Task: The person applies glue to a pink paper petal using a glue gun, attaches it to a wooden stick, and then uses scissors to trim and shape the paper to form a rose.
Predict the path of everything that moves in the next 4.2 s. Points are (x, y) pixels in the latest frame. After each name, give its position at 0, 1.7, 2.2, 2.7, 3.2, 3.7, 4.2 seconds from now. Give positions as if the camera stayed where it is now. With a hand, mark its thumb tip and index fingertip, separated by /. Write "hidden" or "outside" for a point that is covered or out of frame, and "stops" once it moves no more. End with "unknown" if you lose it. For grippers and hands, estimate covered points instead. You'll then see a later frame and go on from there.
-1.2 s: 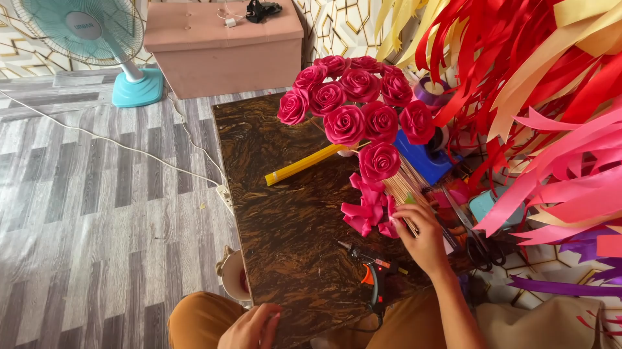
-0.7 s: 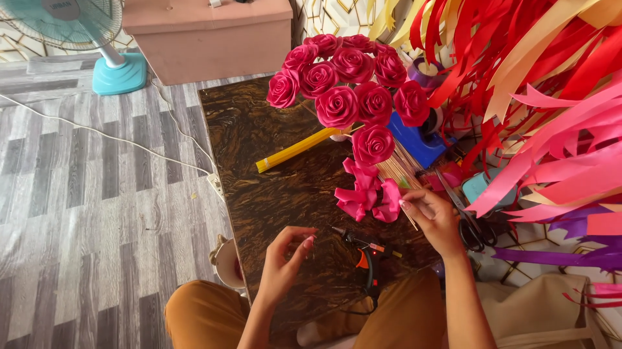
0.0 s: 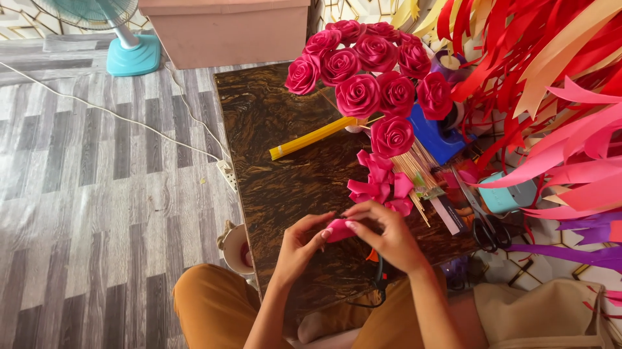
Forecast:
pink petal: (339, 230) (309, 203) (307, 202) (308, 200) (318, 200) stops
black and orange glue gun: (377, 260) (377, 260) (377, 260) (377, 260) (376, 234) (395, 225) (385, 246)
left hand: (329, 230)/(331, 218) (300, 210)/(305, 215) (298, 208)/(303, 211) (297, 207)/(308, 212) (308, 208)/(312, 205) stops

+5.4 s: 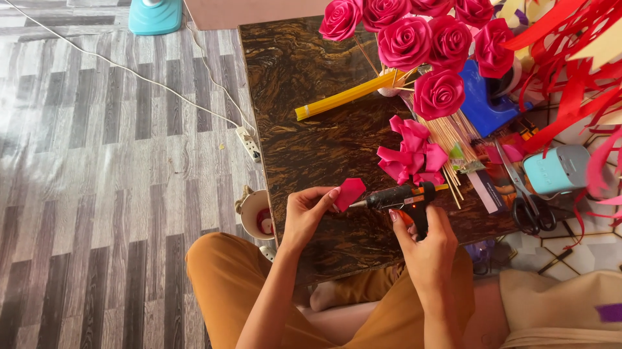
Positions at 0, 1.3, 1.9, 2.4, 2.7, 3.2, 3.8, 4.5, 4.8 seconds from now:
pink petal: (350, 193) (348, 196) (348, 199) (347, 199) (347, 200) (348, 201) (339, 191) (335, 187) (334, 187)
black and orange glue gun: (403, 201) (396, 201) (403, 198) (410, 193) (413, 193) (415, 193) (394, 209) (387, 218) (387, 218)
left hand: (337, 191)/(343, 195) (338, 193)/(343, 198) (338, 196)/(343, 196) (337, 196)/(342, 195) (337, 197)/(342, 194) (337, 197)/(342, 196) (326, 191)/(329, 189) (322, 189)/(327, 189) (320, 189)/(325, 189)
right hand: (397, 215)/(412, 214) (393, 218)/(409, 207) (400, 215)/(414, 208) (408, 212)/(421, 201) (411, 210)/(424, 203) (412, 209)/(427, 202) (385, 223)/(410, 210) (449, 204)/(465, 203) (457, 208)/(466, 206)

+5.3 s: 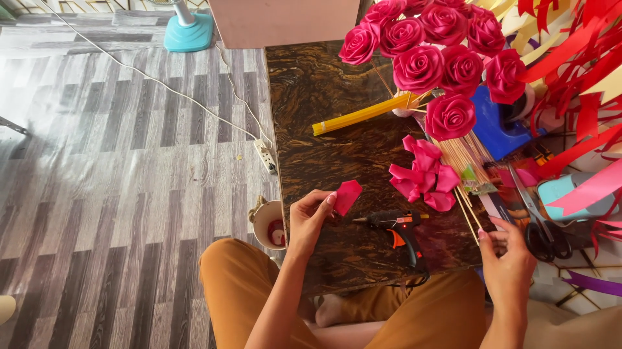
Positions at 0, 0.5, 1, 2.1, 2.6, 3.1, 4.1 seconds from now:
pink petal: (347, 197) (347, 196) (348, 197) (363, 208) (374, 209) (376, 203) (348, 208)
wooden stick: (468, 215) (547, 254) (492, 223) (403, 222) (414, 224) (415, 219) (384, 225)
left hand: (334, 196)/(339, 200) (334, 196)/(339, 201) (333, 197)/(338, 200) (325, 205)/(339, 198) unknown
right hand: (485, 235)/(490, 222) (608, 260)/(605, 274) (499, 221)/(501, 217) (383, 209)/(382, 204) (396, 208)/(396, 202) (397, 204)/(395, 199) (382, 203)/(357, 203)

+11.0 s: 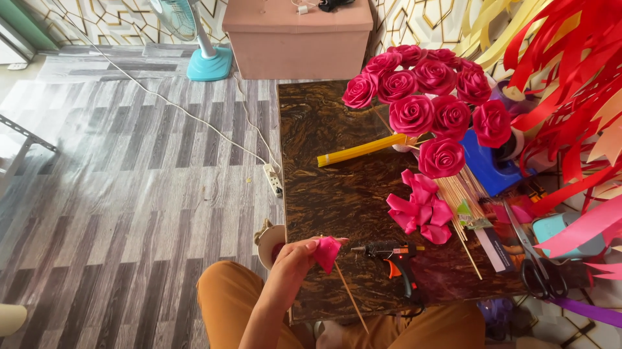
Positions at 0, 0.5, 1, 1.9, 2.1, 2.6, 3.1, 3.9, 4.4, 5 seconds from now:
pink petal: (327, 252) (329, 252) (343, 257) (341, 247) (341, 238) (340, 226) (341, 232) (345, 237) (354, 237) (362, 238)
wooden stick: (347, 289) (347, 285) (356, 286) (400, 275) (399, 275) (384, 248) (379, 243) (390, 248) (412, 252) (420, 255)
left hand: (317, 243)/(340, 247) (321, 242)/(333, 249) (336, 246)/(352, 253) (333, 243)/(352, 242) (334, 231)/(351, 228) (333, 217)/(347, 215) (337, 220)/(353, 224) (340, 225)/(352, 234) (367, 232)/(367, 236) (368, 232)/(371, 232)

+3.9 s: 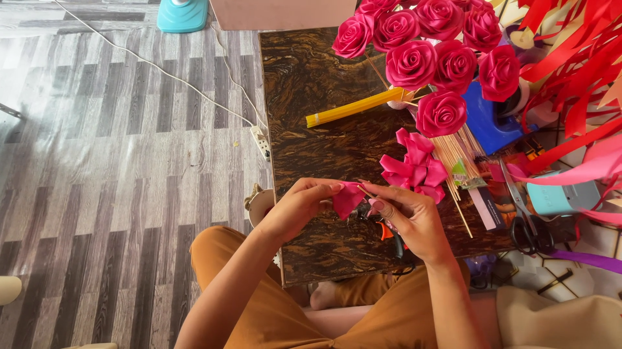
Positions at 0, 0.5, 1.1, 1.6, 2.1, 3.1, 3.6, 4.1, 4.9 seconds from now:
pink petal: (347, 199) (356, 198) (365, 199) (369, 203) (366, 207) (361, 209) (356, 211) (358, 209) (353, 209)
wooden stick: (395, 208) (419, 213) (428, 215) (433, 211) (431, 216) (430, 211) (423, 211) (423, 204) (420, 202)
left hand: (341, 186)/(354, 195) (371, 192)/(370, 196) (371, 193)/(375, 192) (374, 193)/(378, 195) (365, 195)/(372, 197) (367, 194)/(371, 199) (361, 195)/(364, 199) (356, 197)/(360, 202) (356, 192)/(349, 208)
right hand: (371, 201)/(365, 186) (378, 201)/(366, 195) (384, 199)/(375, 187) (382, 194)/(376, 188) (383, 198)/(378, 194) (380, 200)/(376, 200) (381, 204)/(373, 200) (380, 200)/(376, 198) (374, 199)/(370, 199)

